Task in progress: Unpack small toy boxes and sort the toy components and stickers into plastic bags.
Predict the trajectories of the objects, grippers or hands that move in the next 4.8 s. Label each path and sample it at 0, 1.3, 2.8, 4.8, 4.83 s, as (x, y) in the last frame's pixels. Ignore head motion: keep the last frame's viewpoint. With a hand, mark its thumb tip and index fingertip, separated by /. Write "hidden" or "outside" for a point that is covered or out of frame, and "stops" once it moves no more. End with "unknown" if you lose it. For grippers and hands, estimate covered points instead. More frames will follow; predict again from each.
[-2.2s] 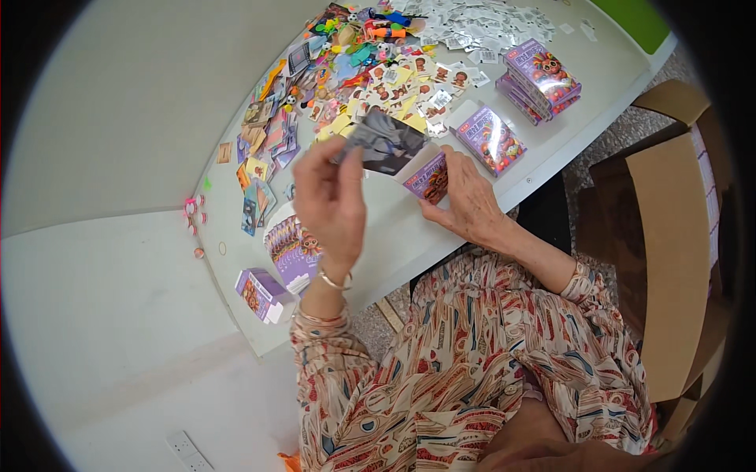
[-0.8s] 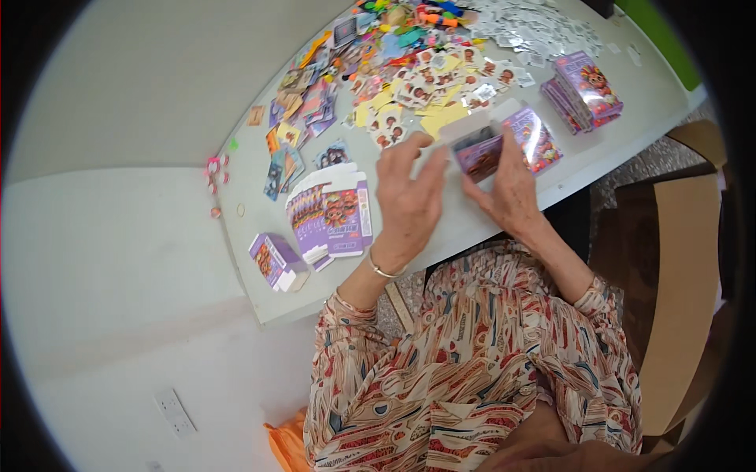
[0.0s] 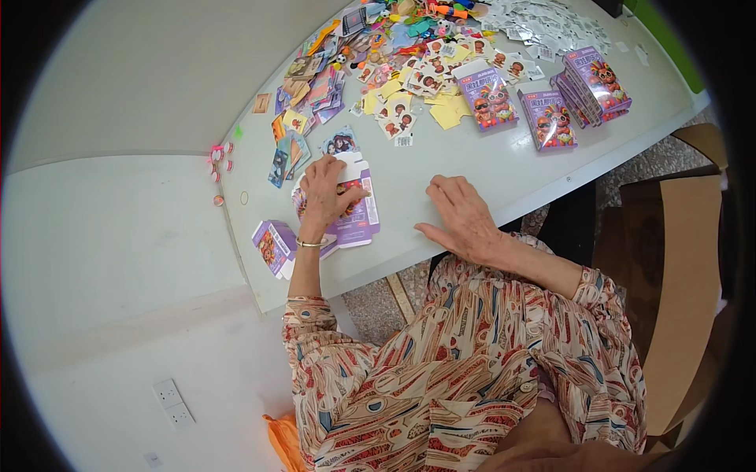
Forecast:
purple toy box: (352, 205) (468, 159) (483, 182) (505, 158) (506, 159)
left hand: (362, 191)/(344, 169) (439, 164)/(430, 136) (450, 171)/(456, 154) (415, 124)/(412, 119) (404, 123)/(401, 119)
right hand: (427, 228)/(431, 187) (450, 188)/(469, 148) (471, 210)/(485, 177) (488, 187)/(515, 137) (489, 186)/(518, 138)

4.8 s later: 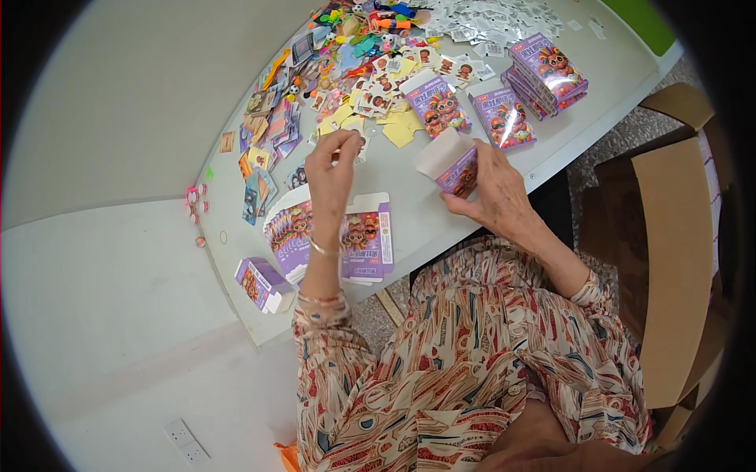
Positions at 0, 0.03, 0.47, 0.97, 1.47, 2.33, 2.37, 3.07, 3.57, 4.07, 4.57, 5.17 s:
purple toy box: (457, 170) (458, 170) (457, 171) (452, 172) (455, 170) (438, 171) (443, 171) (447, 174) (452, 181) (446, 181) (443, 176) (439, 172)
dark picture card: (298, 178) (298, 178) (298, 178) (298, 178) (298, 178) (298, 178) (298, 178) (311, 176) (419, 184) (444, 153) (443, 146) (436, 158)
cartoon sticker: (343, 144) (343, 144) (343, 144) (339, 144) (300, 137) hidden hidden hidden hidden hidden hidden hidden
left hand: (367, 149)/(364, 143) (358, 148)/(354, 145) (356, 158)/(343, 155) (346, 159)/(342, 157) (305, 142)/(298, 136) (415, 167)/(426, 149) (416, 168)/(429, 150) (309, 167)/(300, 159) (383, 193)/(379, 185) (423, 157)/(409, 144) (415, 170)/(409, 160) (415, 192)/(423, 169)
right hand: (449, 199)/(470, 143) (450, 197)/(473, 143) (449, 198)/(474, 143) (450, 199)/(471, 146) (450, 198)/(472, 144) (431, 197)/(449, 137) (432, 198)/(449, 138) (440, 195)/(462, 143) (442, 202)/(465, 150) (437, 201)/(462, 150) (432, 196)/(461, 147) (432, 198)/(456, 145)

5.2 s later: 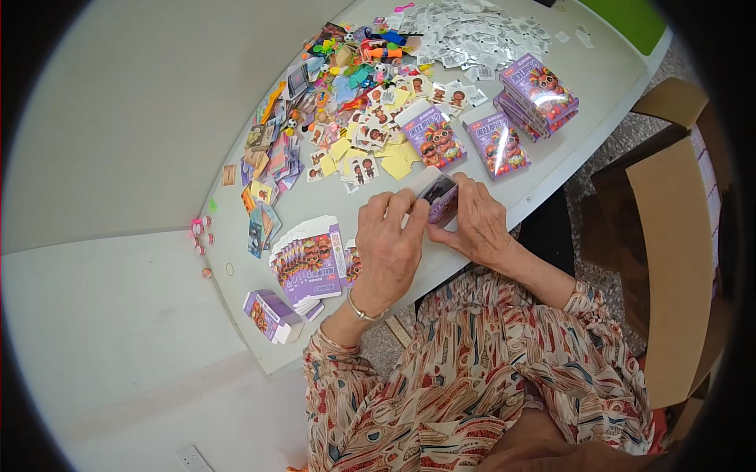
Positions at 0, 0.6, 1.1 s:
small teal toy: (343, 90) (344, 73) (344, 65)
left hand: (418, 224)/(424, 202) (359, 79)/(350, 78) (340, 70)/(339, 71)

